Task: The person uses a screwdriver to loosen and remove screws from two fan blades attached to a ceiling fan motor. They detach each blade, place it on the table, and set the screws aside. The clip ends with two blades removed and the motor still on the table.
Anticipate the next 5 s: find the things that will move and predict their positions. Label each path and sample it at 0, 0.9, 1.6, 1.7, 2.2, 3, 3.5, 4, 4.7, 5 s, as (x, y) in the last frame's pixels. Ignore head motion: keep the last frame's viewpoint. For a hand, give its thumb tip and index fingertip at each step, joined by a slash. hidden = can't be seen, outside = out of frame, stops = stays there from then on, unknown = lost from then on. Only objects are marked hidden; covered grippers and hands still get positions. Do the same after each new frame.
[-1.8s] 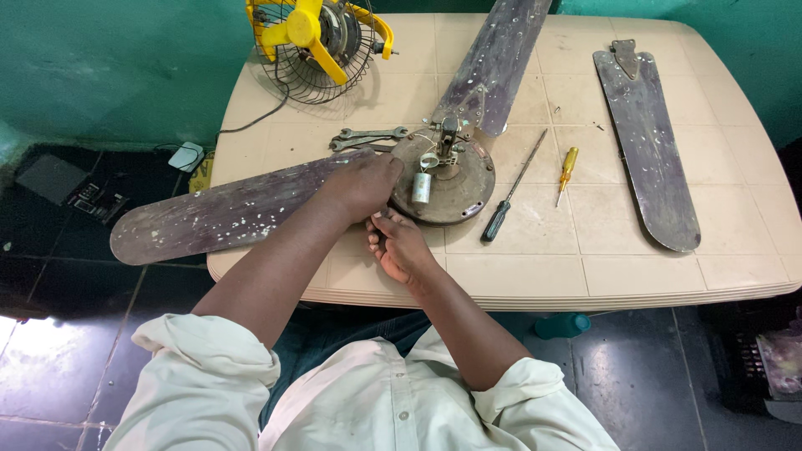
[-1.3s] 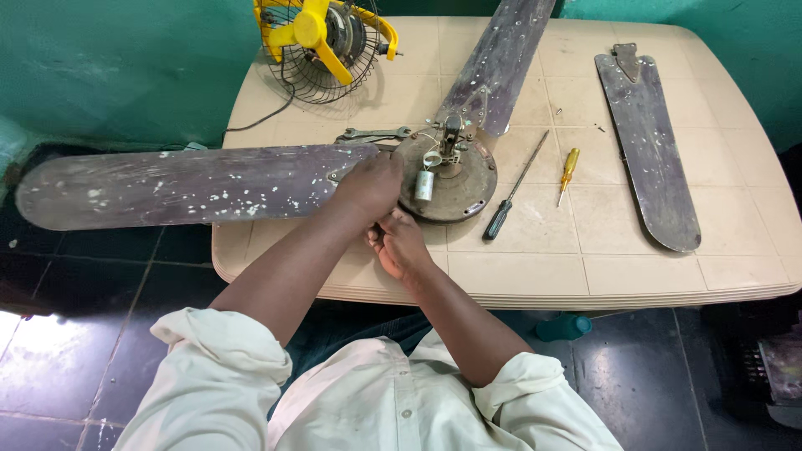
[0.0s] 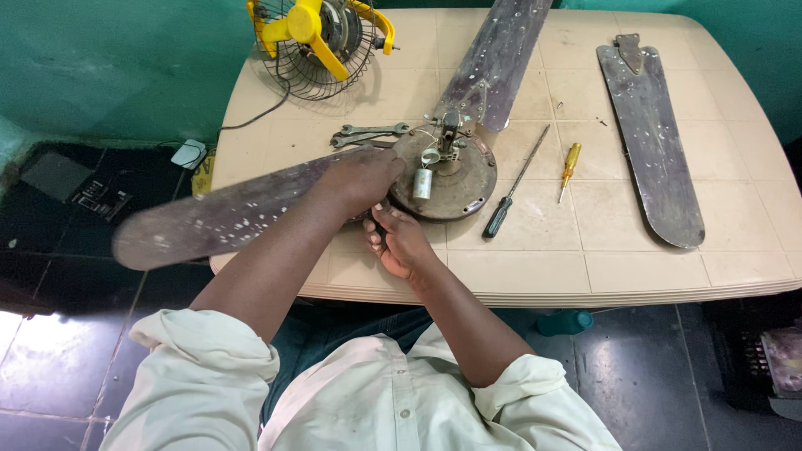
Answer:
paint-speckled dark fan blade: (251, 210) (230, 212) (230, 222) (235, 224) (248, 224) (251, 222) (245, 226) (205, 203) (200, 217) (206, 222)
left hand: (392, 174)/(391, 171) (386, 172)/(392, 169) (390, 185)/(399, 171) (397, 182)/(391, 173) (385, 176)/(390, 172) (391, 171)/(388, 165) (380, 168)/(351, 142) (389, 169)/(369, 139) stops
right hand: (375, 205)/(374, 213) (374, 205)/(374, 211) (374, 210)/(372, 215) (372, 209)/(372, 216) (373, 209)/(372, 212) (373, 210)/(372, 212) (376, 206)/(376, 214) (370, 229)/(380, 234) (397, 185)/(400, 186) (397, 178)/(398, 180)

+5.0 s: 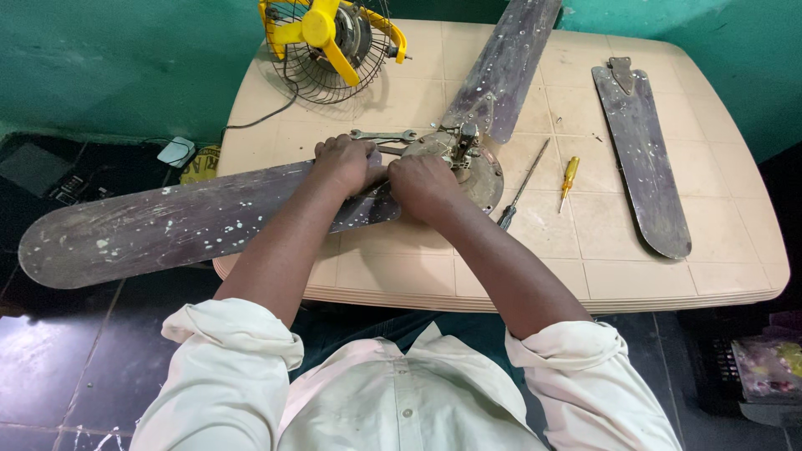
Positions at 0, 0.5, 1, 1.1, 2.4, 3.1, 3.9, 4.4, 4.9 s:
paint-speckled dark fan blade: (211, 218) (208, 219) (206, 220) (207, 222) (470, 214) (574, 142) (656, 141) (690, 133) (667, 144)
left hand: (390, 172)/(373, 148) (391, 173)/(372, 148) (386, 173)/(370, 149) (383, 167)/(370, 149) (633, 139)/(554, 154) (483, 176)/(467, 161) (539, 243)/(538, 222) (505, 262)/(511, 241) (505, 262)/(509, 243)
right hand: (405, 184)/(405, 186) (398, 193)/(405, 185) (405, 180)/(407, 177) (405, 173)/(404, 169) (416, 270)/(408, 260) (592, 190)/(577, 198) (662, 216)/(635, 228) (726, 174)/(700, 190) (700, 179)/(688, 201)

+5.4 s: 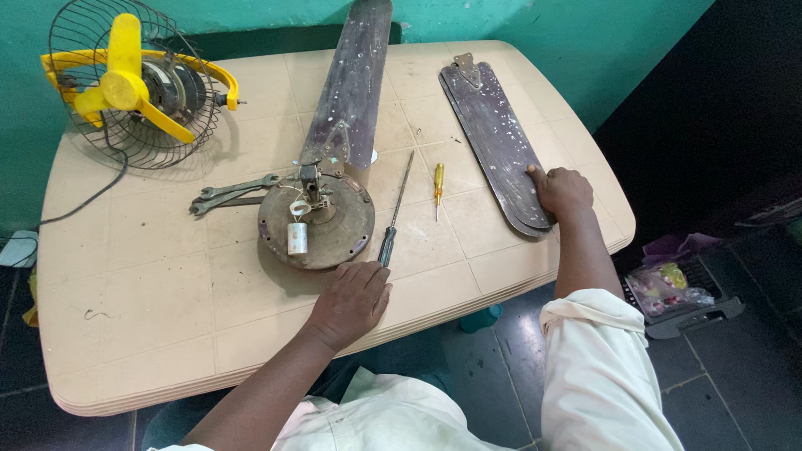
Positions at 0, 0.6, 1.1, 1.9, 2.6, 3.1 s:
right hand: (529, 164)/(547, 191) (540, 164)/(549, 176) (550, 166)/(534, 167) (549, 178)/(547, 167) (553, 175)/(549, 165) (546, 177)/(547, 172)

